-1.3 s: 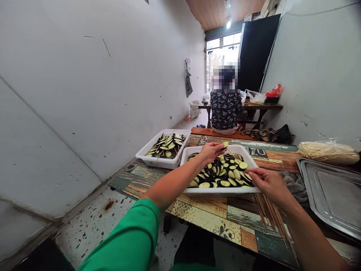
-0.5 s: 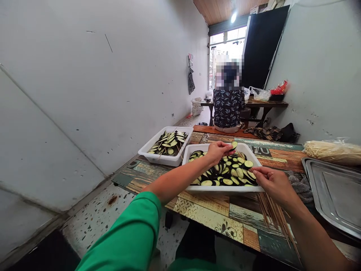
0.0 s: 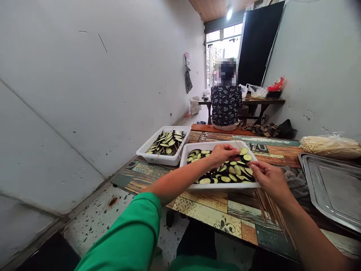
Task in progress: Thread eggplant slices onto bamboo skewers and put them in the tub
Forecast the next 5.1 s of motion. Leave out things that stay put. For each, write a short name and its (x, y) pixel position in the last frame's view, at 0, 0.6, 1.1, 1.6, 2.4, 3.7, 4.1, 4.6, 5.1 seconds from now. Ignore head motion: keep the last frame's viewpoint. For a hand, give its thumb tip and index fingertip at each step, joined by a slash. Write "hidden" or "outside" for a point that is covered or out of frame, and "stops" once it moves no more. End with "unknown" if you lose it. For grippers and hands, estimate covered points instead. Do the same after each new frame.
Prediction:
bamboo skewer with eggplant: (244, 153) (248, 152) (241, 152) (237, 155) (237, 155) (239, 154) (240, 155) (241, 154) (248, 149)
eggplant slice: (243, 151) (247, 149) (241, 152) (237, 155) (237, 155) (239, 155) (240, 155) (240, 153) (248, 147)
eggplant slice: hidden hidden (225, 149) (222, 140) (225, 140) (226, 138) (228, 138) (237, 148) (244, 142)
left hand: (241, 150)/(237, 152) (240, 176)/(242, 170) (228, 150)/(227, 147) (220, 140)/(220, 141) (222, 142)/(223, 143) (225, 140)/(222, 141) (229, 139)/(224, 142) (236, 145)/(232, 148) (237, 168)/(238, 166)

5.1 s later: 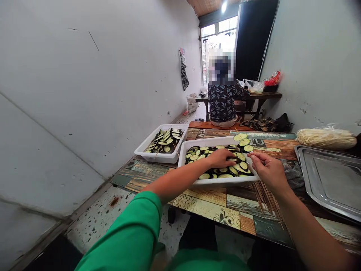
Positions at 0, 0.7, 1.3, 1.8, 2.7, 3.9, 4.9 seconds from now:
bamboo skewer with eggplant: (245, 144) (239, 147) (236, 151) (237, 151) (245, 143) (235, 150) (237, 148)
eggplant slice: (244, 142) (239, 146) (235, 150) (236, 150) (245, 142) (235, 150) (237, 148)
eggplant slice: (240, 137) (234, 142) (230, 147) (231, 146) (242, 138) (230, 146) (233, 143)
eggplant slice: hidden (223, 140) (221, 136) (225, 138) (239, 133) (227, 141) (229, 139)
left hand: (235, 164)/(235, 161) (225, 141)/(225, 143) (220, 138)/(220, 139) (225, 139)/(224, 141) (235, 167)/(234, 163) (220, 137)/(218, 136) (217, 136)/(216, 132)
right hand: (251, 158)/(247, 155) (248, 160)/(244, 160) (245, 163)/(241, 163) (246, 161)/(243, 163) (251, 157)/(248, 155) (246, 162)/(242, 163) (247, 161)/(243, 162)

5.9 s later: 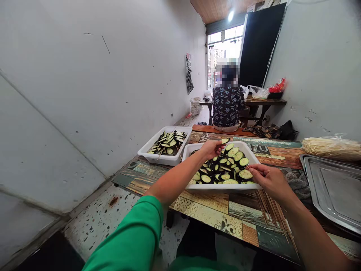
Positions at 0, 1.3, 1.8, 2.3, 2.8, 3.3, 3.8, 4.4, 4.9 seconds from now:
eggplant slice: (233, 152) (235, 151) (234, 151) (234, 151) (233, 151) (233, 152) (234, 152) (234, 151) (232, 144)
eggplant slice: (230, 147) (232, 145) (231, 145) (230, 146) (230, 147) (230, 147) (230, 147) (231, 145) (229, 139)
left hand: (222, 142)/(225, 145) (226, 140)/(223, 142) (225, 140)/(223, 143) (223, 141)/(221, 143) (223, 141)/(221, 143) (225, 141)/(223, 145) (229, 142)/(225, 147) (236, 147)/(234, 149) (240, 148)/(238, 150)

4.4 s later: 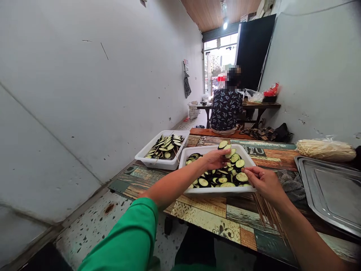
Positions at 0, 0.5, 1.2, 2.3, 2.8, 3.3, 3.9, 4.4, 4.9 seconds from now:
bamboo skewer with eggplant: (235, 158) (234, 154) (236, 156) (234, 156) (233, 155) (233, 156) (236, 155) (226, 151) (227, 151)
eggplant slice: (235, 158) (237, 157) (241, 163) (236, 158) (236, 157) (236, 158) (237, 156) (226, 150) (227, 150)
eggplant slice: (230, 154) (228, 147) (229, 148) (231, 154) (230, 153) (231, 154) (232, 152) (221, 146) (223, 146)
eggplant slice: (227, 148) (225, 142) (226, 142) (228, 149) (228, 148) (228, 148) (231, 146) (218, 141) (220, 142)
eggplant slice: (223, 145) (221, 138) (223, 138) (220, 139) (220, 138) (221, 139) (227, 141) (215, 137) (216, 138)
left hand: (232, 150)/(230, 152) (236, 151)/(234, 153) (240, 155)/(239, 158) (231, 145)/(235, 149) (218, 135)/(219, 139) (222, 138)/(220, 142) (225, 138)/(228, 144) (215, 134)/(215, 137) (221, 139)/(220, 139)

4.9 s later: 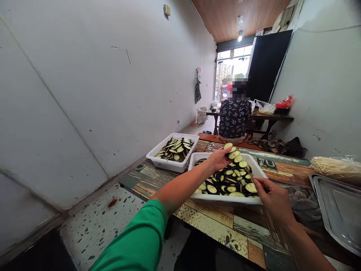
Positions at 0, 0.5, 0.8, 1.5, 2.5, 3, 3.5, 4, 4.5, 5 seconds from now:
bamboo skewer with eggplant: (239, 160) (216, 143) (175, 133) hidden hidden hidden hidden hidden hidden hidden
eggplant slice: (238, 159) (217, 144) hidden hidden hidden hidden hidden hidden hidden hidden
eggplant slice: (234, 154) (217, 141) hidden hidden hidden hidden hidden hidden hidden hidden
eggplant slice: (232, 150) (215, 137) hidden hidden hidden hidden hidden hidden hidden hidden
eggplant slice: (228, 146) (213, 135) (174, 125) hidden hidden hidden hidden hidden hidden hidden
large eggplant slice: (252, 187) (252, 187) (252, 187) (252, 187) (243, 164) (237, 156) (239, 156) (242, 158) (247, 161) (252, 162)
left hand: (232, 147)/(231, 147) (215, 137)/(215, 140) (180, 126)/(177, 125) (204, 148)/(206, 145) (247, 163)/(246, 161) (238, 156)/(238, 154) (237, 156)/(239, 155) (241, 158)/(240, 156) (246, 162)/(246, 161) (250, 161)/(247, 159)
right hand: (254, 182)/(252, 181) (274, 174)/(269, 177) unknown

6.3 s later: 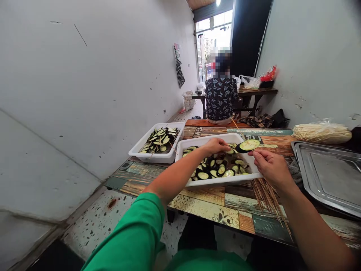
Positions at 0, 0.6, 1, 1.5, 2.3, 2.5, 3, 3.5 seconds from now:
bamboo skewer: (241, 135) (234, 146) (234, 144) stops
large eggplant slice: (249, 145) (241, 153) stops
eggplant slice: (230, 150) (214, 131) (217, 132) (215, 127) (214, 127) (214, 126) (216, 126) (218, 127)
left hand: (232, 150)/(229, 148) (213, 130)/(213, 130) (219, 134)/(216, 128) (215, 128)/(214, 126) (213, 127)/(211, 126) (213, 127)/(211, 126) (215, 126)/(210, 127) (218, 126)/(213, 128)
right hand: (252, 154)/(246, 155) (246, 160)/(242, 162) stops

